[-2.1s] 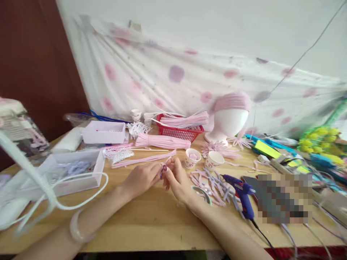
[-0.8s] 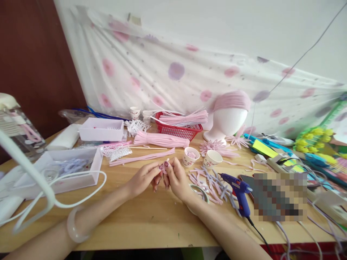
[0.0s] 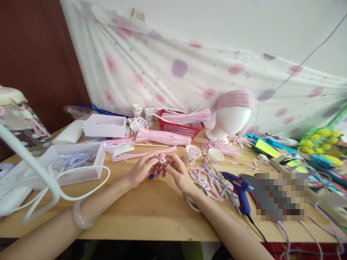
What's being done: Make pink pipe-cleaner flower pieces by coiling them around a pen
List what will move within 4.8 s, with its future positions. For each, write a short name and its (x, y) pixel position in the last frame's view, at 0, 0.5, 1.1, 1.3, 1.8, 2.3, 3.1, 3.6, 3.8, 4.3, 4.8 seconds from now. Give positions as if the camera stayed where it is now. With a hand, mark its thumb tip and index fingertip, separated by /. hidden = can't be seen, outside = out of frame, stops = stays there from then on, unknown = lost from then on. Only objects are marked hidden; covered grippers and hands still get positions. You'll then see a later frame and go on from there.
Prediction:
small pink pipe-cleaner flower: (162, 158) (160, 161) (160, 163) (160, 164) (159, 166) (159, 167) (162, 167) (162, 161) (162, 160) (159, 160) (162, 161)
left hand: (161, 158)/(160, 164) (162, 158)/(159, 168) (161, 159)/(157, 170) (161, 162)/(154, 171) (159, 163)/(155, 173) (158, 164)/(155, 174) (158, 164)/(157, 174) (160, 159)/(161, 167) (163, 161)/(157, 170) (161, 154)/(159, 164) (163, 159)/(160, 169)
right hand: (164, 164)/(162, 158) (161, 166)/(159, 163) (160, 167)/(164, 159) (158, 168)/(161, 166) (157, 171)/(159, 172) (159, 170)/(160, 173) (163, 163)/(165, 173) (162, 166)/(163, 168) (161, 166)/(165, 170) (163, 169)/(161, 167) (162, 163)/(162, 168)

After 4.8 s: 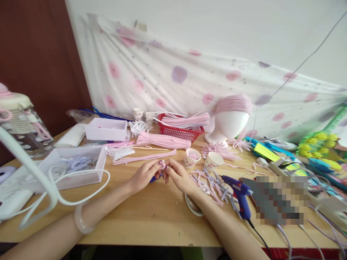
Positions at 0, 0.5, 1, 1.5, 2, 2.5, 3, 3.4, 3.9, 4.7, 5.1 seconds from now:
right hand: (163, 166)/(163, 172) (165, 166)/(167, 174) (165, 169)/(166, 174) (166, 171)/(166, 176) (167, 173)/(167, 177) (162, 170)/(160, 177) (161, 168)/(159, 178) (162, 166)/(161, 174) (165, 166)/(167, 171) (164, 166)/(165, 176) (166, 164)/(164, 173)

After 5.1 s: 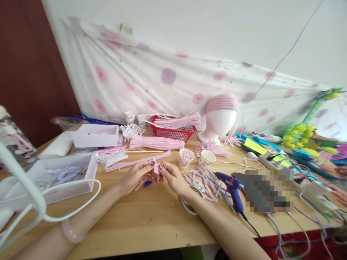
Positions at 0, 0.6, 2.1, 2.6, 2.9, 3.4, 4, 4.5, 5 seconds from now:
small pink pipe-cleaner flower: (157, 168) (158, 170) (151, 177) (156, 169) (159, 166) (157, 171) (156, 165) (159, 161) (158, 165)
left hand: (156, 165)/(157, 173) (157, 167)/(158, 170) (167, 181)/(173, 175) (159, 167)/(157, 169) (153, 166)/(157, 163) (160, 171)/(165, 168) (158, 165)/(159, 165) (160, 162)/(160, 158) (155, 163)/(159, 161)
right hand: (159, 166)/(158, 176) (163, 162)/(162, 179) (158, 180)/(151, 183) (156, 172)/(152, 172) (156, 167)/(157, 178) (159, 170)/(160, 179) (163, 165)/(156, 163) (164, 164)/(160, 162) (163, 166)/(157, 170)

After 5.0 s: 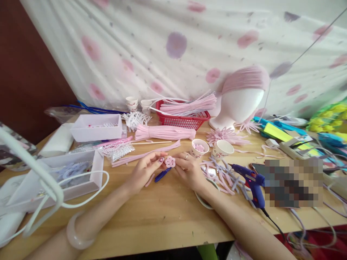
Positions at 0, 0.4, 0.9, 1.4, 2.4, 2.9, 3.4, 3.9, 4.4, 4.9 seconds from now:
small pink pipe-cleaner flower: (169, 162) (164, 162) (169, 167) (168, 181) (166, 181) (167, 179) (167, 180) (156, 162) (173, 158) (172, 167)
scissors with pale handles: (204, 191) (204, 191) (198, 189) (202, 195) (179, 194) (179, 194) (185, 187) (194, 197) stops
left hand: (165, 160)/(169, 157) (166, 162)/(163, 161) (166, 171)/(169, 170) (159, 183)/(168, 184) (162, 187)/(168, 188) (162, 187)/(166, 188) (161, 185)/(167, 186) (158, 161)/(151, 156) (170, 158)/(172, 159) (175, 167)/(173, 170)
right hand: (174, 162)/(168, 167) (180, 163)/(176, 157) (213, 198)/(211, 199) (199, 221)/(200, 192) (176, 203)/(187, 198) (176, 202)/(186, 199) (183, 191)/(192, 190) (195, 189)/(199, 191) (178, 161)/(179, 170) (176, 167)/(179, 177)

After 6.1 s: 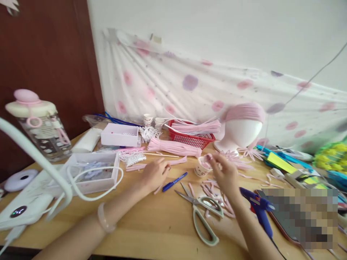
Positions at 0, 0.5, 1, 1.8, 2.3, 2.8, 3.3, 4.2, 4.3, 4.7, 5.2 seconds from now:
blue pen: (175, 182) (175, 182) (175, 182) (175, 182) (175, 182) (175, 182) (175, 182) (181, 208) (182, 197) (180, 174) (182, 187)
pink pipe cleaner: hidden hidden (160, 150) (174, 156) (183, 191) (186, 193) (183, 194) (181, 183) (180, 183) (174, 177) (179, 185)
pink pipe cleaner: hidden hidden (156, 152) (169, 155) (155, 167) stops
left hand: (169, 166)/(170, 169) (155, 161)/(157, 164) (156, 154)/(159, 152) (167, 159)/(168, 158) unknown
right hand: (206, 157)/(205, 162) (223, 154)/(220, 153) (222, 166)/(220, 155) (190, 178)/(187, 170) (188, 182)/(192, 189) (188, 187)/(196, 197) (184, 188)/(189, 195) (183, 186)/(179, 183) (184, 184)/(180, 182) (183, 185)/(177, 185) (189, 171)/(189, 177)

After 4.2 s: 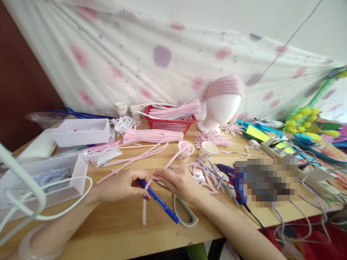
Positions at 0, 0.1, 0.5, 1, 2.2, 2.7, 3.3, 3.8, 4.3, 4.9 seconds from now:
blue pen: (158, 201) (159, 189) (155, 166) (158, 180) (155, 181) (152, 173) (151, 175) (152, 176) (150, 177) (154, 181)
pink pipe cleaner: (156, 176) (156, 175) (149, 171) (152, 178) (152, 181) (149, 175) (153, 177) (153, 178) (149, 180) (155, 183)
left hand: (150, 195)/(151, 194) (151, 189)/(151, 188) (152, 171)/(147, 168) (150, 181)/(152, 180) (154, 181)/(153, 181) (152, 176)/(153, 176) (154, 179)/(152, 174) (154, 183)/(155, 176) (152, 182)/(147, 175) (156, 184)/(155, 182)
right hand: (158, 179)/(155, 175) (158, 176)/(156, 174) (160, 176)/(155, 177) (162, 163)/(164, 167) (161, 175)/(160, 177) (160, 168)/(163, 173) (165, 170)/(165, 173) stops

